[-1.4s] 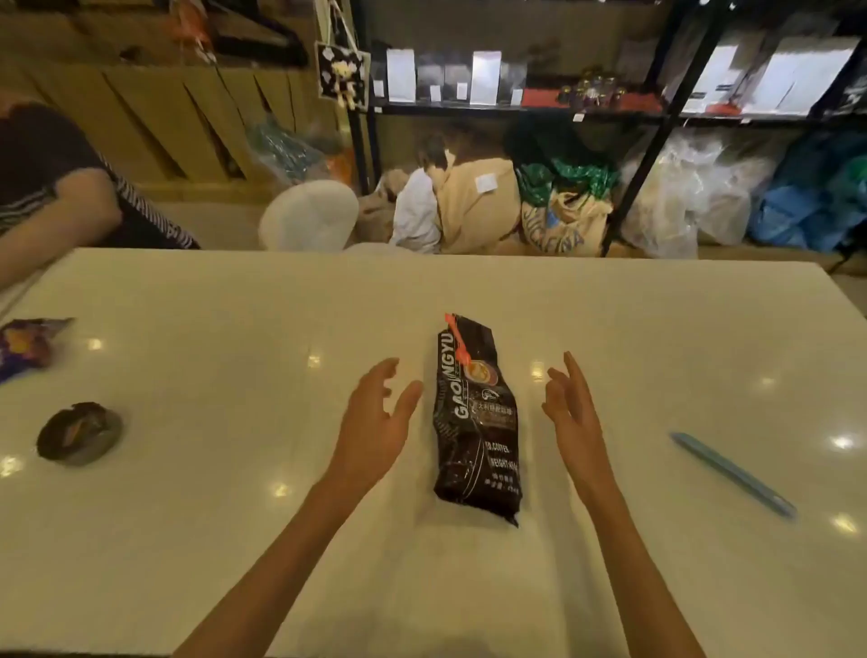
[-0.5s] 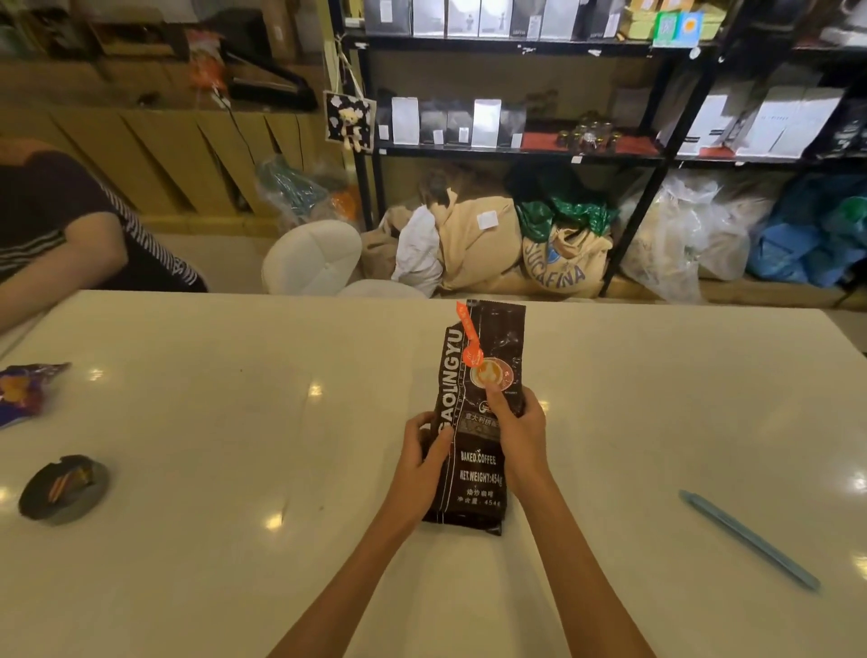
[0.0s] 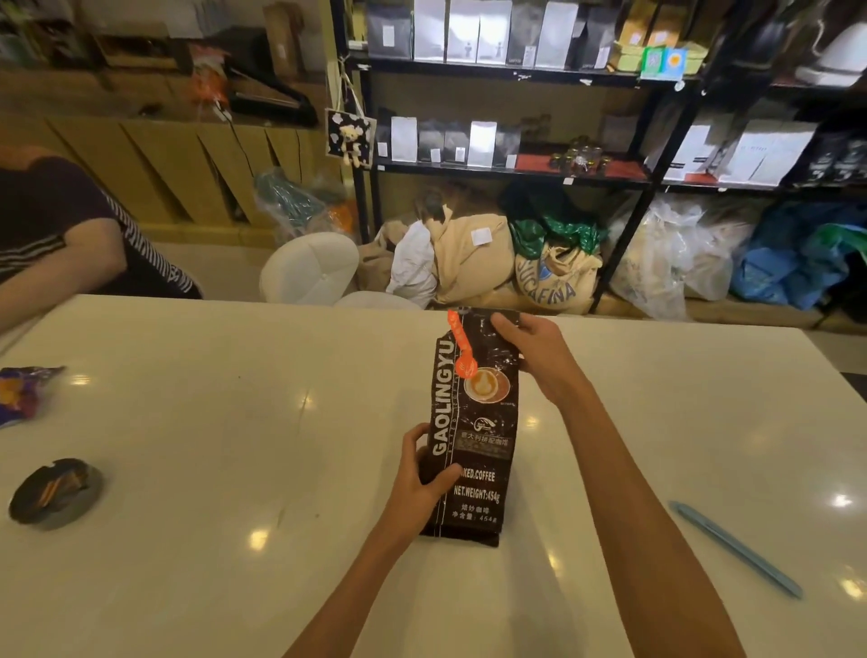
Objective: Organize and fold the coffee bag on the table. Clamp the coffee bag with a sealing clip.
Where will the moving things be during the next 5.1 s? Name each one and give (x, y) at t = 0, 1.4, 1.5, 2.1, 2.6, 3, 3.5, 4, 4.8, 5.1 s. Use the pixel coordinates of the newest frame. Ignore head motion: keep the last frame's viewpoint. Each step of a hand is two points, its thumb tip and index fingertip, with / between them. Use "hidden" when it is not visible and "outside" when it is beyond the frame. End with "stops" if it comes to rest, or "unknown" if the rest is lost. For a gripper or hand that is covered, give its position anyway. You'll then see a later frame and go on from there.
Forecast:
dark brown coffee bag: (473, 429) (449, 430) (458, 429) (461, 467) (466, 468) (475, 472) (486, 473) (474, 480) (471, 476) (468, 472)
light blue sealing clip: (736, 548) (736, 548) (736, 548) (736, 548) (736, 548) (736, 548) (698, 526) (469, 469) (493, 461) (582, 433)
left hand: (460, 464)/(437, 428) (432, 389)/(430, 362) (447, 410)/(450, 380) (447, 417)/(449, 406) (457, 416)/(448, 405) (459, 420)/(454, 425) (464, 429)/(462, 407) (446, 433)/(460, 446) (444, 422)/(455, 439) (453, 439)/(459, 436)
right hand: (491, 317)/(491, 320) (475, 403)/(487, 356) (484, 407)/(485, 367) (488, 421)/(492, 412) (497, 403)/(513, 385) (510, 409)/(504, 405) (687, 523)/(682, 513) (465, 457)/(454, 449) (503, 478)/(496, 463) (615, 465)/(614, 458)

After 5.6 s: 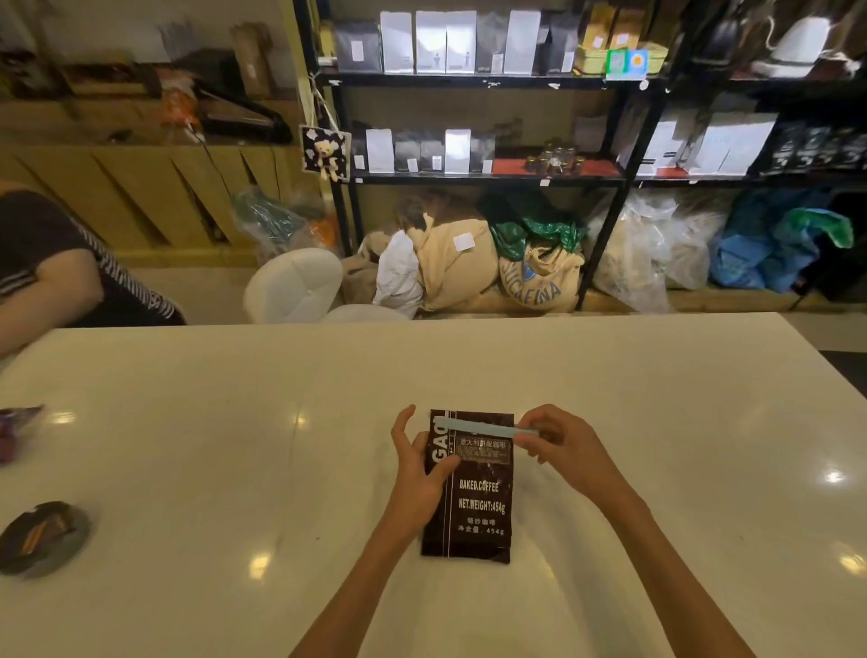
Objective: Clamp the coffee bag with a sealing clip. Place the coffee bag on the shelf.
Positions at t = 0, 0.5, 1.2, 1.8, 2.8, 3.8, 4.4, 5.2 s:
dark brown coffee bag: (469, 486) (473, 485) (473, 482) (470, 476) (464, 475) (466, 470) (470, 447) (478, 437)
light blue sealing clip: (488, 429) (472, 427) (467, 426) (465, 421) (459, 421) (465, 415) (462, 395) (477, 375)
left hand: (454, 459)/(419, 409) (458, 454)/(407, 404) (436, 424)/(432, 421) (439, 421)/(443, 419) (432, 420)/(435, 417) (447, 415)/(439, 408) (458, 427)/(453, 420) (454, 418)/(465, 421)
right hand: (516, 439)/(521, 433) (501, 429)/(519, 413) (500, 424)/(517, 409) (477, 418)/(483, 422) (467, 419)/(478, 421) (474, 413)/(480, 415) (510, 382)/(483, 394) (527, 426)/(496, 438)

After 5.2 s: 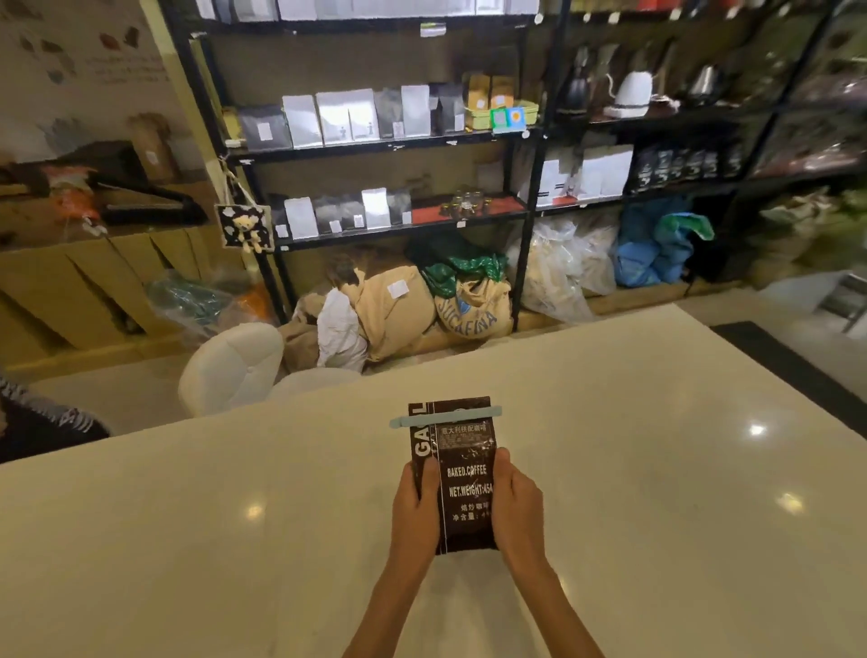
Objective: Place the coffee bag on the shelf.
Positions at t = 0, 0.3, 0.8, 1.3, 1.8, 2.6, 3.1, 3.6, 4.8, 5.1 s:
dark brown coffee bag: (457, 475) (568, 515) outside outside outside (670, 204) (537, 174) (460, 157) (429, 188) (427, 198)
light blue sealing clip: (446, 417) (578, 450) outside outside outside (656, 183) (524, 157) (451, 143) (426, 181) (424, 190)
left hand: (431, 462)/(441, 462) (545, 485)/(559, 496) outside outside outside (660, 202)/(652, 206) (528, 171)/(525, 175) (450, 155)/(451, 152) (411, 192)/(410, 189) (411, 198)/(412, 197)
right hand: (499, 453)/(473, 472) (609, 520)/(590, 522) outside outside outside (682, 194)/(673, 200) (544, 166)/(539, 174) (462, 137)/(456, 137) (429, 181)/(427, 178) (428, 190)/(424, 187)

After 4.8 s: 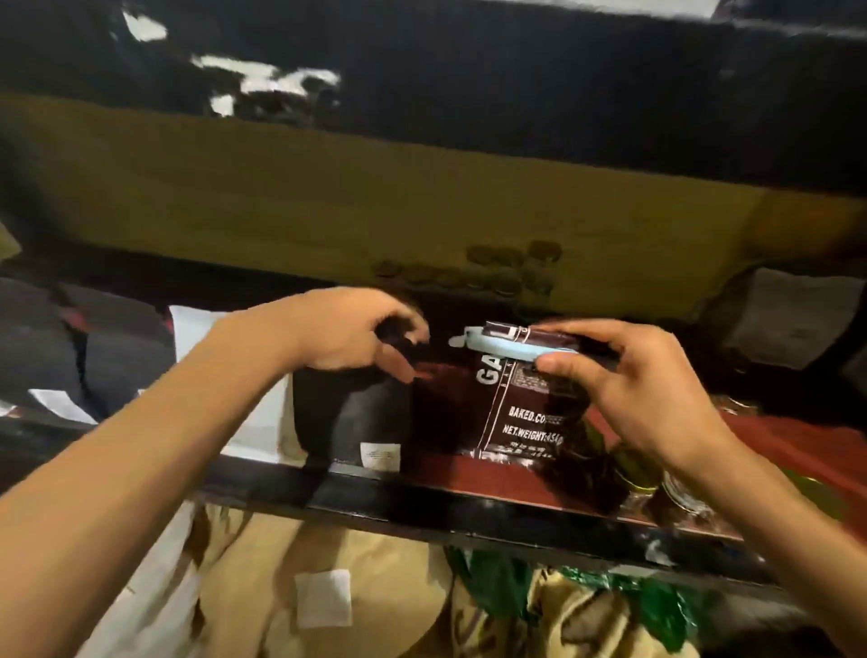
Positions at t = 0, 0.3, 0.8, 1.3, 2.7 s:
dark brown coffee bag: (522, 395) (493, 435) (466, 433) (474, 436) (478, 437)
light blue sealing clip: (518, 349) (492, 387) (467, 384) (480, 389) (486, 391)
left hand: (417, 380)/(426, 350) (416, 394)/(426, 385) (408, 400)/(412, 380) (443, 392)/(427, 392) (417, 385)/(419, 340)
right hand: (538, 358)/(532, 329) (512, 396)/(501, 369) (483, 388)/(474, 362) (484, 391)/(474, 363) (531, 421)/(573, 355)

